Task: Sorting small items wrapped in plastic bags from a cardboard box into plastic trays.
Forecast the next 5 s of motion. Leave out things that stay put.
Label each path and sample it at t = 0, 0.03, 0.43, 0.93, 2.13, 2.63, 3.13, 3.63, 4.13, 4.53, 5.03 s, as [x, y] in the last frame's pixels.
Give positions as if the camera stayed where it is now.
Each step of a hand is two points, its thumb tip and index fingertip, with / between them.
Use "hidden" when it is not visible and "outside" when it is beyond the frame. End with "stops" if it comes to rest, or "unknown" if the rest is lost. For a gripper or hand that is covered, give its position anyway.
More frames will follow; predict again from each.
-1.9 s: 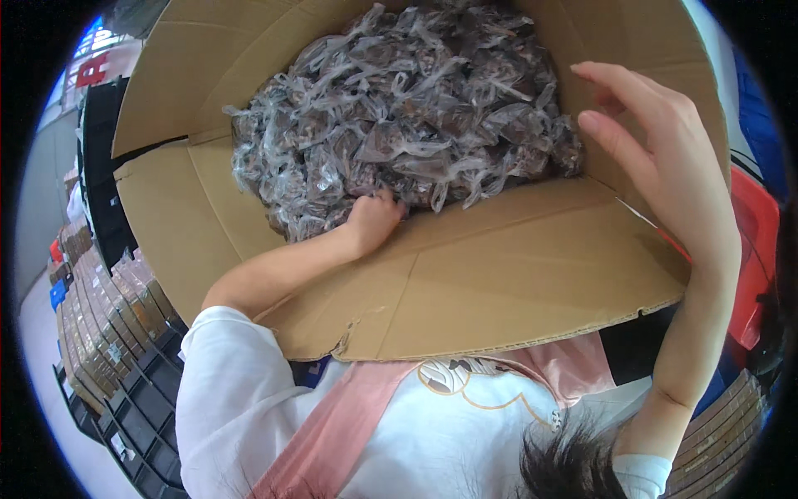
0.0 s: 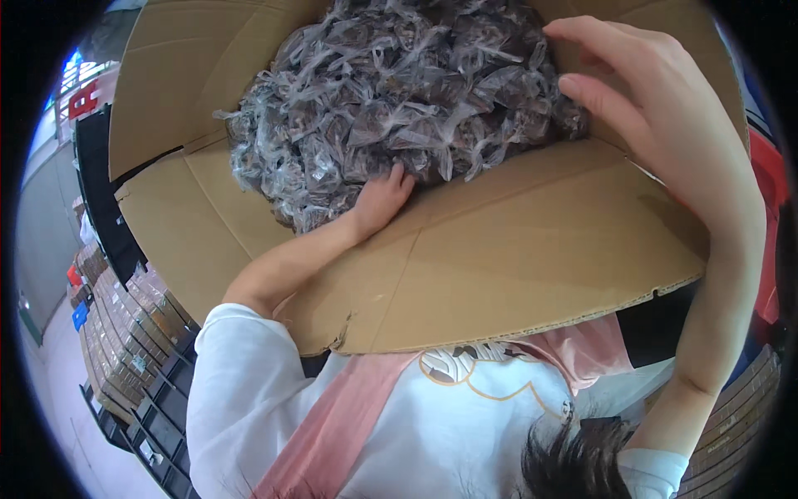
large cardboard box: [411, 137] [411, 137] [411, 137] [411, 137] [411, 137] [411, 137] [411, 137] [411, 137] [411, 137] [411, 137] [320, 114]
left hand: [397, 191]/[402, 181] [398, 192]/[403, 181] [453, 167]/[468, 141] [465, 163]/[483, 140] [419, 156]/[418, 115] [397, 145]/[378, 113] [382, 91]/[365, 55] [382, 45]/[365, 14] outside outside [486, 176]/[472, 158]
right hand: [583, 76]/[564, 29] [583, 76]/[563, 29] [576, 76]/[556, 27] [596, 58]/[581, 11] [593, 60]/[577, 16] [592, 71]/[580, 26] [597, 82]/[583, 35] unknown

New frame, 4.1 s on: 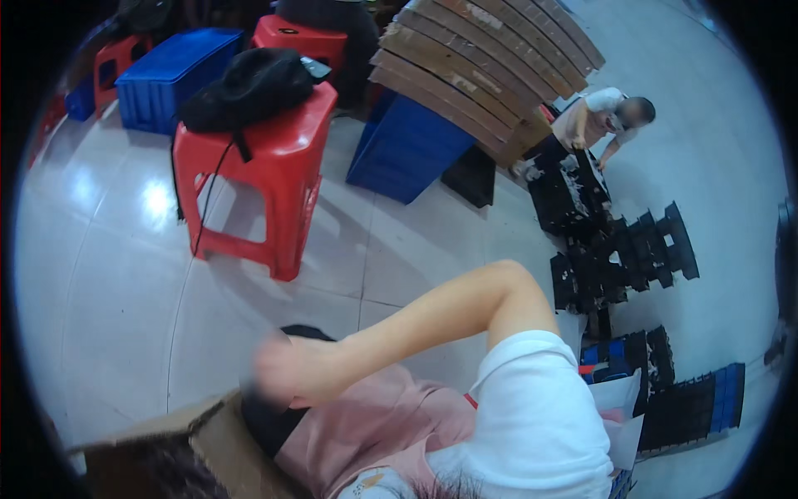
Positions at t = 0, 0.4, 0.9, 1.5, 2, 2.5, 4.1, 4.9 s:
large cardboard box: [181, 462] [181, 462] outside outside outside outside outside outside
large pile of bagged items: [156, 477] [156, 477] [156, 477] outside outside outside outside outside
left hand: [165, 438]/[149, 435] [158, 424]/[152, 427] [268, 484]/[265, 481] outside outside outside unknown
right hand: [286, 405]/[279, 394] [292, 380]/[281, 375] [330, 389]/[327, 390] [164, 403]/[165, 387] [159, 371]/[161, 360] [249, 349]/[247, 344] unknown

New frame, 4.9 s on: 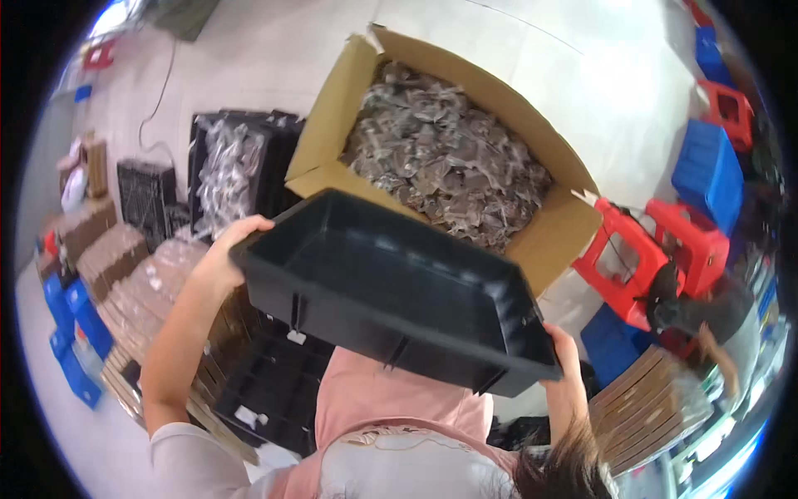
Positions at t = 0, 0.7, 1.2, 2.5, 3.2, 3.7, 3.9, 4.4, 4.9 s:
black plastic tray: [393, 293] [277, 471] [289, 439] [308, 449] [250, 427] stops
black plastic tray: [237, 172] [237, 172] [237, 172] [237, 172] [237, 172] [235, 200] [280, 247] [407, 281] [414, 309]
batch of bagged items: [228, 175] [228, 175] [228, 175] [228, 175] [228, 175] [230, 205] [283, 250] [417, 227] hidden
left hand: [270, 222]/[284, 224] outside [285, 462]/[283, 471] [319, 476]/[316, 474] [226, 284]/[231, 283] [193, 277]/[204, 272] [204, 280]/[207, 276] [331, 168]/[347, 174] [279, 261]/[271, 224]
right hand: [543, 323]/[527, 323] [274, 481]/[265, 463] [268, 464]/[269, 455] [308, 389]/[296, 377] [271, 108]/[280, 103] [281, 168]/[301, 170] [412, 269]/[415, 267] [522, 299]/[508, 300] [543, 321]/[525, 325]

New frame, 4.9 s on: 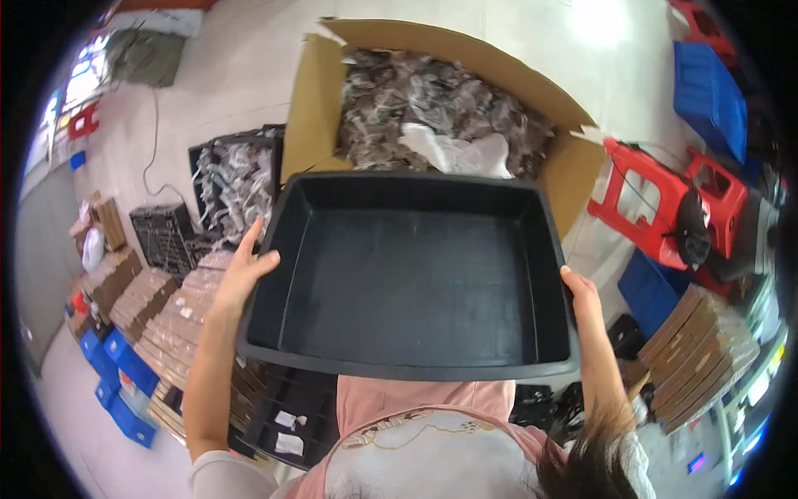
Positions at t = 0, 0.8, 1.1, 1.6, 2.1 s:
black plastic tray: [409, 274] [290, 496] [288, 475] stops
white plastic sheet: [456, 152] [456, 152] [456, 152] [445, 168] [251, 270]
left hand: [279, 256]/[269, 226] outside [350, 490]/[348, 495] outside [302, 394]/[222, 383]
right hand: [563, 269]/[546, 277] [291, 490]/[301, 481] [293, 483]/[293, 476] [468, 177]/[474, 152] [291, 307]/[279, 292]

